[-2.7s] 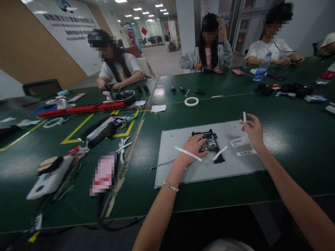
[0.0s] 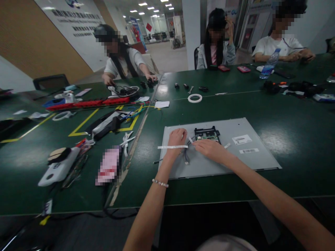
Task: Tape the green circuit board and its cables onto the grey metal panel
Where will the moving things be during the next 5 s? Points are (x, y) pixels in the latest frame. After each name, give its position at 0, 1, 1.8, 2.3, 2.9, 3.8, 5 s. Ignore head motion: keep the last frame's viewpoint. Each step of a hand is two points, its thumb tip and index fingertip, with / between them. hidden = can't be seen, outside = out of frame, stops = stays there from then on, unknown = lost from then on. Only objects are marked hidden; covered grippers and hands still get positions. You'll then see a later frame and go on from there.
long white tape strip: (173, 146) (176, 150) (177, 151) (186, 158) (199, 157) (201, 163) (203, 161)
left hand: (186, 134)/(187, 134) (190, 142)/(192, 133) (195, 147)/(193, 133) (204, 148)/(207, 139) (221, 143)/(223, 143) (224, 153)/(224, 151) (216, 152)/(212, 148)
right hand: (199, 150)/(195, 149) (195, 154)/(191, 151) (233, 141)/(229, 138) (231, 145)/(230, 145) (230, 144)/(228, 143) (229, 152)/(229, 154) (234, 145)/(234, 142)

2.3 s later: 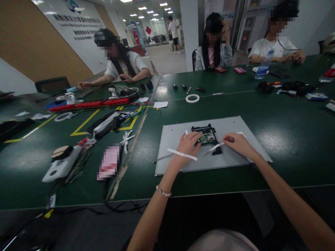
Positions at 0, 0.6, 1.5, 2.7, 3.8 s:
long white tape strip: (182, 154) (194, 152) (196, 158) (198, 157) (210, 119)
left hand: (199, 144)/(202, 136) (214, 139)/(216, 139) (217, 148)/(218, 146) (210, 148)/(207, 145) (205, 144)/(204, 145)
right hand: (224, 141)/(224, 141) (223, 140)/(222, 139) (222, 148)/(222, 150) (228, 142)/(227, 139) (220, 127)/(220, 124)

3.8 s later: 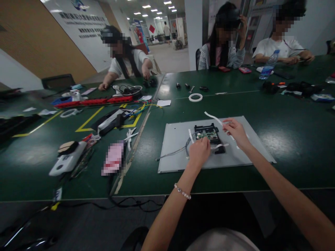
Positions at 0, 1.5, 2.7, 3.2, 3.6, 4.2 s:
long white tape strip: (215, 118) (218, 131) (214, 130) stops
white tape strip: (220, 146) (220, 146) (220, 147) (221, 145) (214, 141) (134, 133)
left hand: (208, 142)/(207, 144) (211, 128)/(211, 125) (213, 146)/(209, 148) (221, 148)/(221, 144) (207, 143)/(207, 146) (132, 137)/(132, 140)
right hand: (224, 126)/(224, 123) (225, 140)/(224, 139) (224, 144)/(224, 144) (227, 143)/(229, 145) (231, 142)/(230, 142) (227, 146)/(225, 145)

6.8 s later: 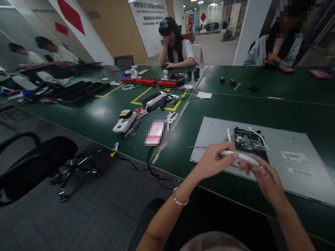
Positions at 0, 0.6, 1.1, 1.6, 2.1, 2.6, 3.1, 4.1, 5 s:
white tape roll: (241, 160) (197, 185) (204, 185) (216, 175) (240, 176) (242, 182) (236, 178) (238, 175) (239, 160)
left hand: (239, 156)/(233, 161) (202, 191)/(196, 198) (182, 191)/(194, 199) (205, 173)/(205, 183) (226, 172)/(221, 184) (216, 176)/(217, 187) (212, 171)/(213, 182) (227, 170)/(224, 177) (210, 174)/(212, 182)
right hand: (257, 168)/(244, 164) (203, 190)/(202, 197) (223, 172)/(218, 189) (232, 164)/(227, 180) (251, 173)/(234, 174) (268, 184)/(248, 192) (263, 183)/(242, 170) (234, 180)/(230, 175) (247, 183)/(240, 173)

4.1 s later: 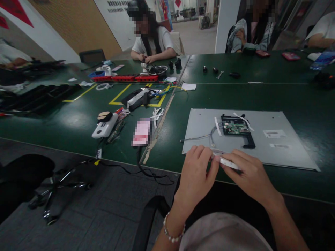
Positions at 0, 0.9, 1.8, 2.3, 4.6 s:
white tape roll: (225, 160) (225, 146) (248, 143) (263, 135) (296, 91)
white tape strip: hidden (216, 162) (225, 183) (222, 162) hidden
left hand: (215, 157)/(214, 164) (199, 164)/(201, 171) (198, 191)/(194, 193) (185, 178)/(185, 175) (190, 164)/(192, 173)
right hand: (223, 166)/(220, 162) (235, 165)/(228, 157) (252, 173)/(247, 156) (255, 163)/(258, 142) (270, 115)/(270, 102)

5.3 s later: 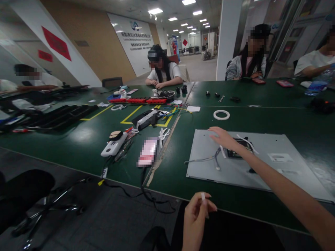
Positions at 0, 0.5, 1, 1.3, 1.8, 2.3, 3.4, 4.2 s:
white tape strip: (204, 199) (237, 165) (264, 157) (261, 157) (259, 159) (264, 159) (256, 161) (256, 161)
left hand: (207, 198)/(210, 198) (240, 180)/(230, 157) (246, 180)/(244, 159) (264, 179)/(256, 158) (269, 179)/(259, 160) (268, 179)/(257, 160) (312, 236)/(318, 210) (210, 170)/(204, 156)
right hand: (211, 136)/(208, 131) (249, 169)/(246, 176) (274, 157)/(274, 161) (263, 156)/(263, 160) (262, 158)/(265, 161) (270, 159)/(272, 155) (280, 186)/(271, 177) (287, 190)/(281, 177)

